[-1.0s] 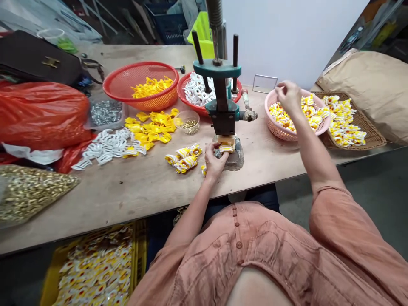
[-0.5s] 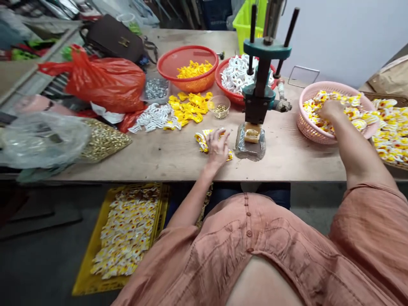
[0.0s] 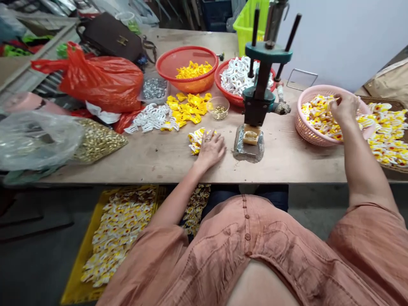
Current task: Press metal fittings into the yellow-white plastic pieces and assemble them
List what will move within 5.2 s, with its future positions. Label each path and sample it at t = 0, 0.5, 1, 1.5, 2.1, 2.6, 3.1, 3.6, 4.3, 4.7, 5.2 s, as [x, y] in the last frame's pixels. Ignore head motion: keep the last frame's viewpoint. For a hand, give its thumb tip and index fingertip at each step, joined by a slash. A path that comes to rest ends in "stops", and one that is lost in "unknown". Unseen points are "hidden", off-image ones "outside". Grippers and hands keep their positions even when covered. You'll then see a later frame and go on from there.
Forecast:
metal press lever with red knob: [280, 92] [280, 92] [280, 92] [280, 92] [275, 146] [297, 139] [279, 93] stops
yellow-white plastic piece: [234, 140] [220, 143] stops
yellow-white plastic piece: [334, 103] [260, 149] [251, 138] [250, 136] [250, 139] [250, 139] [248, 138] [212, 138] hidden hidden hidden
yellow-white plastic piece: hidden hidden hidden hidden hidden hidden hidden hidden [254, 149] [251, 138] [249, 137]
left hand: [224, 149]/[226, 143] [265, 158]/[258, 140] [247, 140]/[246, 135] [248, 140]/[247, 133] [254, 157]/[245, 125] [252, 155]/[246, 128] [247, 136]/[247, 132] [214, 146]/[218, 137] [251, 148]/[257, 149] [247, 141]/[246, 135] [246, 137]/[247, 133]
right hand: [331, 103]/[330, 99] [270, 146]/[267, 141] [254, 140]/[252, 137] [256, 137]/[256, 136] [262, 147]/[271, 150] [262, 127]/[276, 132] [300, 77]/[296, 87] [322, 109]/[329, 115] [255, 158]/[255, 145] [255, 141]/[253, 138] [255, 138]/[252, 137]

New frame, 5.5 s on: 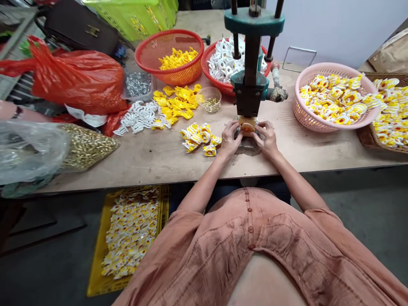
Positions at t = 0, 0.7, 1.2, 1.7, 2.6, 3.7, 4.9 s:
metal press lever with red knob: [275, 76] [272, 138] [284, 143] [276, 80] stops
yellow-white plastic piece: [247, 128] [247, 132] [247, 132] [245, 128] hidden [221, 128] [221, 128]
yellow-white plastic piece: hidden hidden hidden hidden [333, 76] [248, 134] [247, 131]
left hand: [243, 133]/[243, 125] [251, 154]/[239, 118] [251, 154]/[241, 119] [244, 131]/[241, 125] [210, 133]/[216, 128] [245, 139]/[245, 132] [252, 148]/[242, 122]
right hand: [251, 134]/[251, 132] [258, 143]/[266, 142] [260, 136]/[270, 134] [272, 63]/[276, 81] [328, 77]/[328, 68] [249, 142]/[249, 129] [253, 130]/[253, 121]

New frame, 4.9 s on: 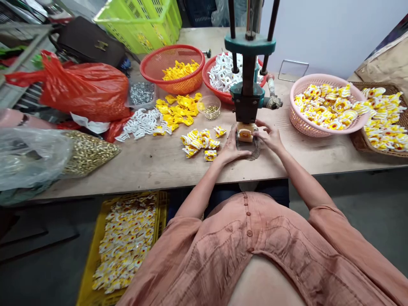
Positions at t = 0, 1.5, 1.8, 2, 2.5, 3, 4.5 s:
metal press lever with red knob: [271, 88] [277, 71] [271, 85] stops
yellow-white plastic piece: [245, 134] [247, 134] [246, 134] [218, 139] [224, 153] [226, 160] [226, 160]
yellow-white plastic piece: hidden hidden hidden hidden [330, 102] [252, 150] [248, 145]
left hand: [250, 151]/[240, 125] [246, 136]/[242, 128] [245, 136]/[244, 130] [221, 143]/[225, 134] [223, 155]/[230, 143] [250, 157]/[248, 144] [246, 148]/[244, 143]
right hand: [251, 133]/[251, 125] [269, 45]/[264, 71] [306, 87]/[306, 89] [321, 122]/[319, 115] [319, 109]/[326, 93] [256, 147]/[256, 151] [249, 152]/[250, 138]

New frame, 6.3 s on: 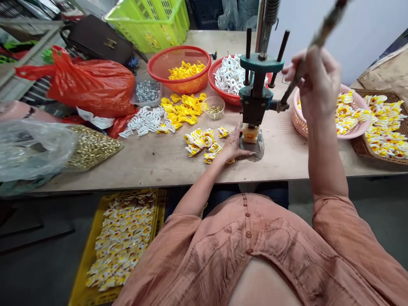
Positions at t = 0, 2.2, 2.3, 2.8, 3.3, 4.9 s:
metal press lever with red knob: [314, 49] [276, 91] [276, 91] [276, 91] [276, 91] [285, 144]
yellow-white plastic piece: [250, 135] [218, 140] [227, 140] stops
yellow-white plastic piece: hidden [329, 106] [308, 115] [252, 149] [249, 137] [249, 138]
left hand: [252, 155]/[241, 123] [211, 143]/[217, 135] [214, 143]/[218, 134] [248, 150]/[248, 144] [245, 136]/[244, 131] [252, 150]/[240, 122]
right hand: [304, 51]/[286, 70] [326, 101]/[322, 109] [311, 109]/[309, 119] [255, 154]/[254, 144] [254, 137]/[252, 135] [269, 132]/[275, 134]

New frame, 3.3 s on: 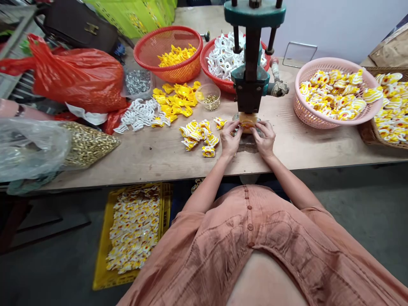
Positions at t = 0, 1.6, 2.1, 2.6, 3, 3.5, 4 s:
metal press lever with red knob: [275, 72] [284, 133] [277, 136] [278, 73] stops
yellow-white plastic piece: [247, 127] [247, 127] [247, 127] [245, 123] [246, 127] [247, 150] [243, 159]
left hand: [243, 126]/[242, 120] [251, 140]/[237, 111] [251, 140]/[240, 115] [244, 123]/[243, 125] [246, 126]/[242, 129] [250, 158]/[246, 143] [250, 167]/[244, 152]
right hand: [252, 127]/[251, 124] [266, 119]/[273, 121] [255, 137]/[270, 135] [282, 57]/[277, 78] [257, 133]/[256, 127] [255, 154]/[254, 142] [249, 153]/[252, 156]

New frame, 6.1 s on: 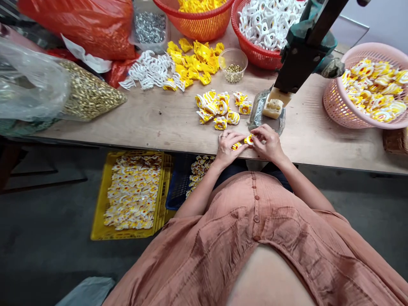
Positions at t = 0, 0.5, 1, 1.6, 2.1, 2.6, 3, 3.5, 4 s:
yellow-white plastic piece: [233, 118] [233, 118] [233, 118] [227, 121] [222, 124] [212, 123] [221, 136] [195, 137] [195, 138]
yellow-white plastic piece: [221, 123] [221, 123] [221, 123] [227, 132] [215, 139] stops
yellow-white plastic piece: hidden hidden hidden [202, 117] [202, 117] [202, 117] [202, 117] [202, 117] [201, 108]
left hand: [249, 146]/[249, 138] [251, 144]/[250, 134] [236, 140]/[228, 127] [232, 143]/[228, 126] [218, 146]/[213, 135] [217, 131]/[215, 119] [228, 143]/[224, 130] [206, 141]/[199, 134] [192, 128]/[184, 117]
right hand: [252, 137]/[249, 136] [248, 133]/[246, 132] [236, 121]/[232, 114] [228, 126]/[227, 123] [224, 124]/[224, 122] [219, 133]/[219, 125] [220, 128]/[221, 127] [204, 124]/[203, 120] [191, 117]/[194, 104]

